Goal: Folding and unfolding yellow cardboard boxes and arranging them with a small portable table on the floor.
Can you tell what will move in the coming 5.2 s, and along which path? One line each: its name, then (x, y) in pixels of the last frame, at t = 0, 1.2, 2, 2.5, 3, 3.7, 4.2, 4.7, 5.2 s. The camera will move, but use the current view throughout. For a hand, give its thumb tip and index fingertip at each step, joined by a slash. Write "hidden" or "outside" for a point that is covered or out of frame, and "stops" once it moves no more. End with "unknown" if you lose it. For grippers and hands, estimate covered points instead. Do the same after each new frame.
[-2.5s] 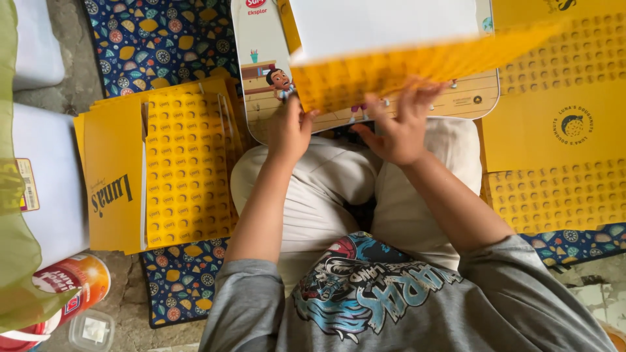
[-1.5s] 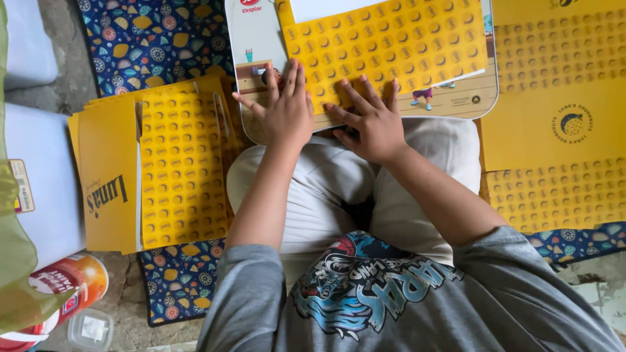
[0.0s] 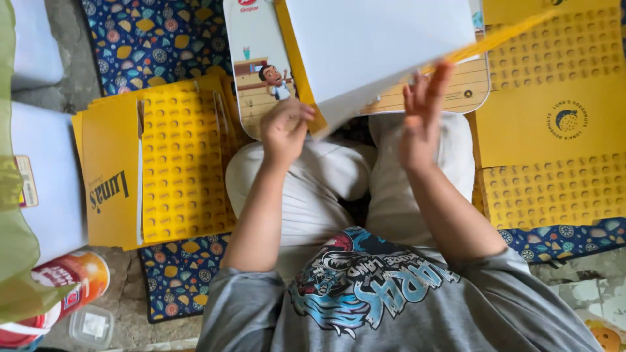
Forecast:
yellow cardboard box blank with white inside: (381, 44) (388, 54) (386, 51) (367, 36) (370, 39) (391, 45) (386, 53) (375, 40) (383, 6)
left hand: (314, 113)/(311, 121) (318, 135)/(315, 100) (307, 139)/(313, 89) (324, 134)/(308, 64) (332, 134)/(307, 60) (319, 124)/(317, 73) (308, 116)/(316, 105) (305, 117)/(311, 104) (307, 107)/(282, 74)
right hand: (408, 120)/(445, 73) (334, 190)/(325, 129) (337, 151)/(322, 138) (310, 130)/(308, 74) (340, 124)/(334, 119) (329, 154)/(329, 153) (313, 179)/(315, 177) (306, 127)/(309, 126) (278, 19)/(289, 19)

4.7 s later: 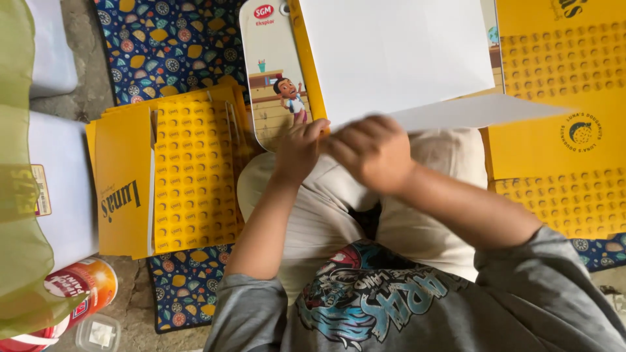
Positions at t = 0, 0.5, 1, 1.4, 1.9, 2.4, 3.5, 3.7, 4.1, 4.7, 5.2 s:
yellow cardboard box blank with white inside: (396, 59) (403, 24) (391, 26) (391, 31) (393, 35) (394, 41) (404, 25) (416, 17) (400, 93) (365, 113) (362, 141)
left hand: (320, 130)/(327, 119) (322, 120)/(299, 89) (325, 124)/(317, 94) (318, 118)/(316, 97) (312, 120)/(315, 104) (319, 119)/(317, 97) (328, 83)/(314, 52) (336, 77)/(316, 38) (273, 112)/(274, 70) (306, 66)/(299, 42) (308, 101)/(303, 71)
right hand: (327, 145)/(330, 144) (299, 37)/(309, 36) (311, 52)/(307, 33) (316, 90)/(303, 61) (304, 70)/(294, 41) (338, 112)/(337, 73) (428, 99)/(472, 62) (429, 104)/(476, 65) (426, 127)/(506, 76) (384, 178)/(389, 141) (306, 115)/(320, 54)

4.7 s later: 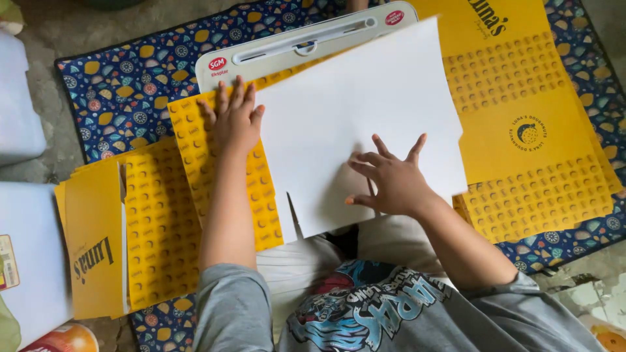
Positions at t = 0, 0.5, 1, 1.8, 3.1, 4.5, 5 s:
yellow cardboard box blank with white inside: (323, 142) (324, 167) (328, 178) (332, 173) (329, 170) (296, 162) (292, 169)
left hand: (262, 105)/(254, 84) (270, 136)/(261, 110) (272, 141)/(264, 120) (319, 131)/(303, 103) (353, 124)/(333, 89) (351, 103)/(332, 76) (350, 101)/(337, 73)
right hand: (348, 200)/(349, 165) (265, 151)/(271, 94) (343, 133)/(359, 84) (392, 112)/(419, 73) (399, 94)/(432, 60) (372, 77)/(343, 54) (355, 72)/(344, 58)

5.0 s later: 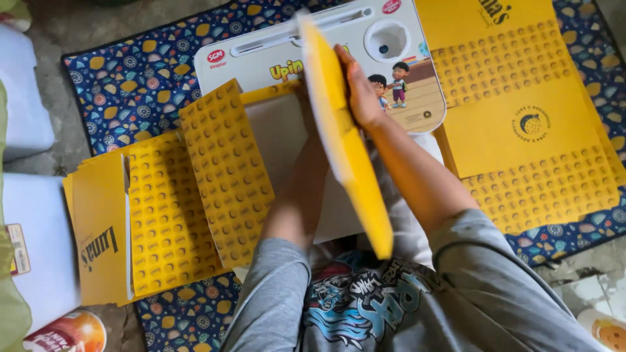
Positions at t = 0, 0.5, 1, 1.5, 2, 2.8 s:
left hand: (351, 93)/(337, 65) (269, 54)/(295, 43) (235, 79)/(230, 79) (251, 90)/(250, 87) (291, 107)/(276, 79) (312, 61)/(313, 65)
right hand: (355, 62)/(344, 50) (338, 72)/(337, 48) (312, 96)/(310, 65) (309, 93)/(310, 66) (334, 75)/(343, 48) (328, 50)/(341, 66)

